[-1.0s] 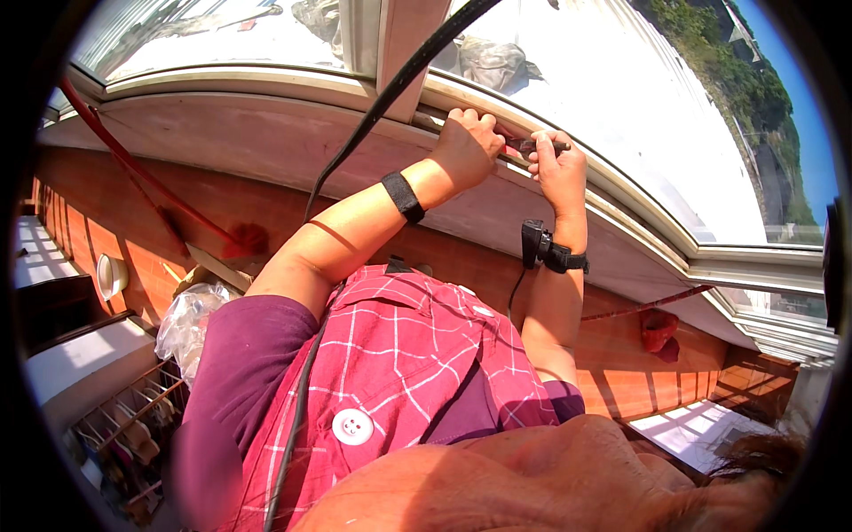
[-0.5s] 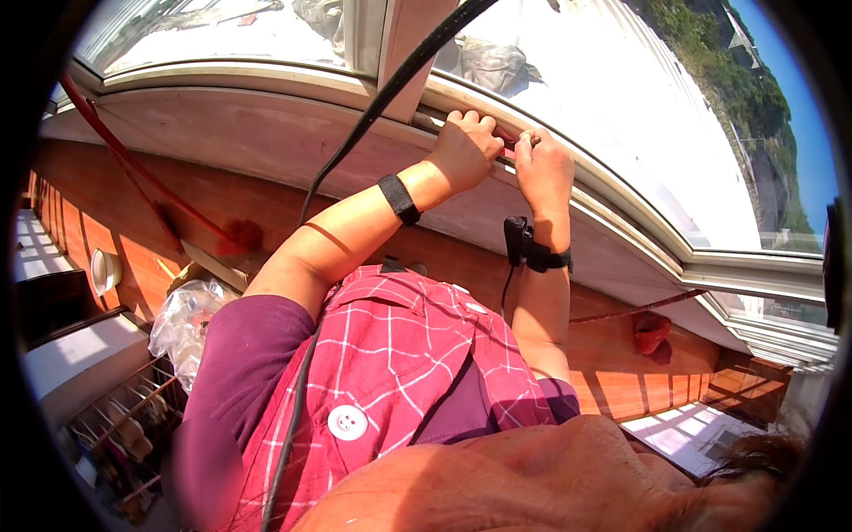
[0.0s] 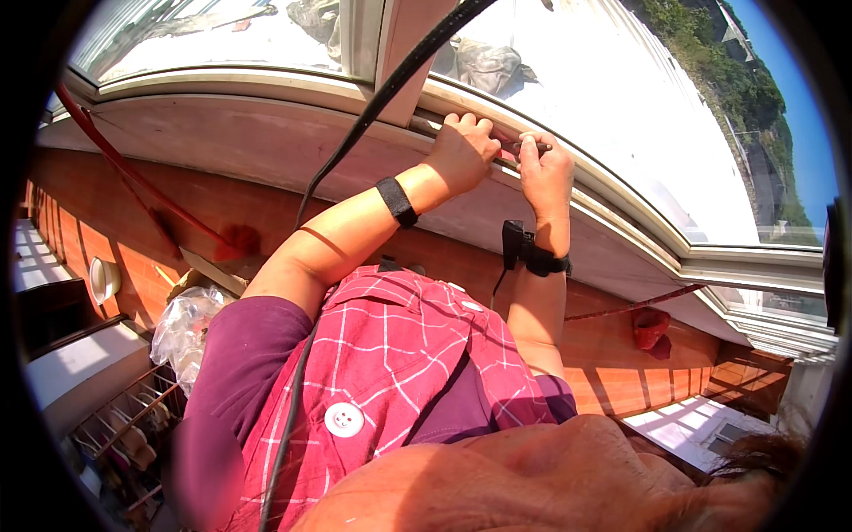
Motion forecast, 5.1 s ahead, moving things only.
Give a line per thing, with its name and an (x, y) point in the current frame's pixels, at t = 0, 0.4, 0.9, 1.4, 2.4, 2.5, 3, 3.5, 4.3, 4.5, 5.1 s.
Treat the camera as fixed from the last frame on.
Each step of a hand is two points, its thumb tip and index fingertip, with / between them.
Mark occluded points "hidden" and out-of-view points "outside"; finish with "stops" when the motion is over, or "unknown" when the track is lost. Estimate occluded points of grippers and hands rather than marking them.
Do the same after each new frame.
small red card scoop: (505, 145) (505, 147) (500, 149) (496, 143) (322, 162) (259, 195) hidden hidden (357, 130) (386, 131) (415, 124)
small dark-handled brush: (528, 148) (535, 152) (546, 156) (526, 155) (503, 150) (466, 141) (361, 160) (420, 157) (456, 134) (448, 141) (545, 179)
left hand: (486, 169)/(488, 149) (485, 170)/(488, 150) (485, 170)/(489, 150) (489, 163)/(491, 146) (310, 188)/(311, 176) (261, 220)/(257, 208) (190, 368)/(188, 367) (190, 366)/(189, 371) (325, 146)/(337, 135) (360, 145)/(376, 135) (381, 139)/(400, 127)
right hand: (532, 142)/(527, 144) (536, 145)/(531, 146) (544, 149)/(543, 153) (527, 149)/(522, 148) (512, 144)/(504, 139) (481, 138)/(471, 131) (365, 156)/(358, 148) (427, 156)/(420, 147) (466, 129)/(460, 129) (457, 145)/(451, 142) (550, 173)/(541, 173)

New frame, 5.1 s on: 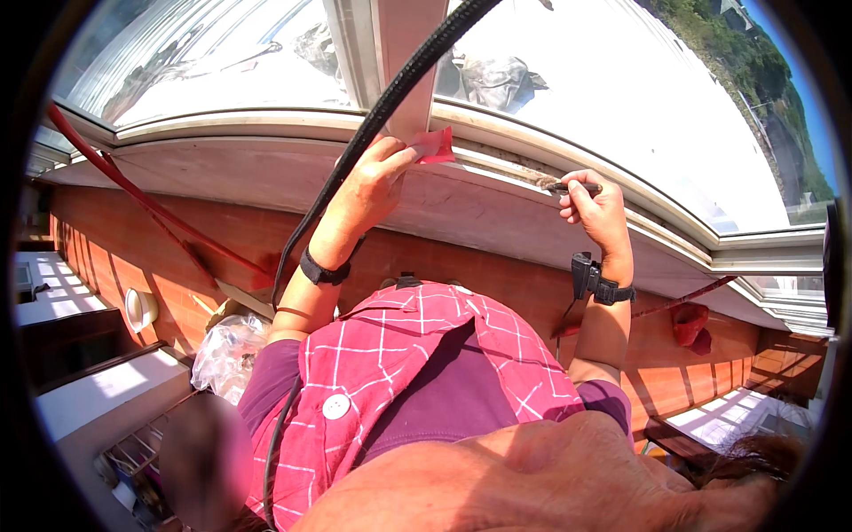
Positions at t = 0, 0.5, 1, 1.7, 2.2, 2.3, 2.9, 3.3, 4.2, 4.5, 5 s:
small red card scoop: (433, 146) (382, 149) (406, 153) (503, 160) (511, 169) stops
small dark-handled brush: (567, 186) (462, 158) (510, 162) (581, 192) (633, 214) (630, 212) (578, 187) (558, 177) (560, 178) (561, 178) (541, 162)
left hand: (402, 164)/(418, 151) (360, 169)/(371, 154) (379, 170)/(394, 156) (472, 165)/(491, 164) (477, 164)/(493, 170) (476, 165)/(493, 170) (488, 185)/(501, 174) (487, 179)/(502, 174) (480, 170)/(504, 171) stops
right hand: (571, 180)/(562, 181) (475, 152)/(471, 169) (522, 158)/(513, 162) (588, 191)/(576, 189) (638, 206)/(630, 212) (635, 201)/(631, 212) (575, 170)/(577, 190) (558, 150)/(561, 173) (535, 140)/(540, 159) (570, 144)/(567, 168) (549, 142)/(549, 166)

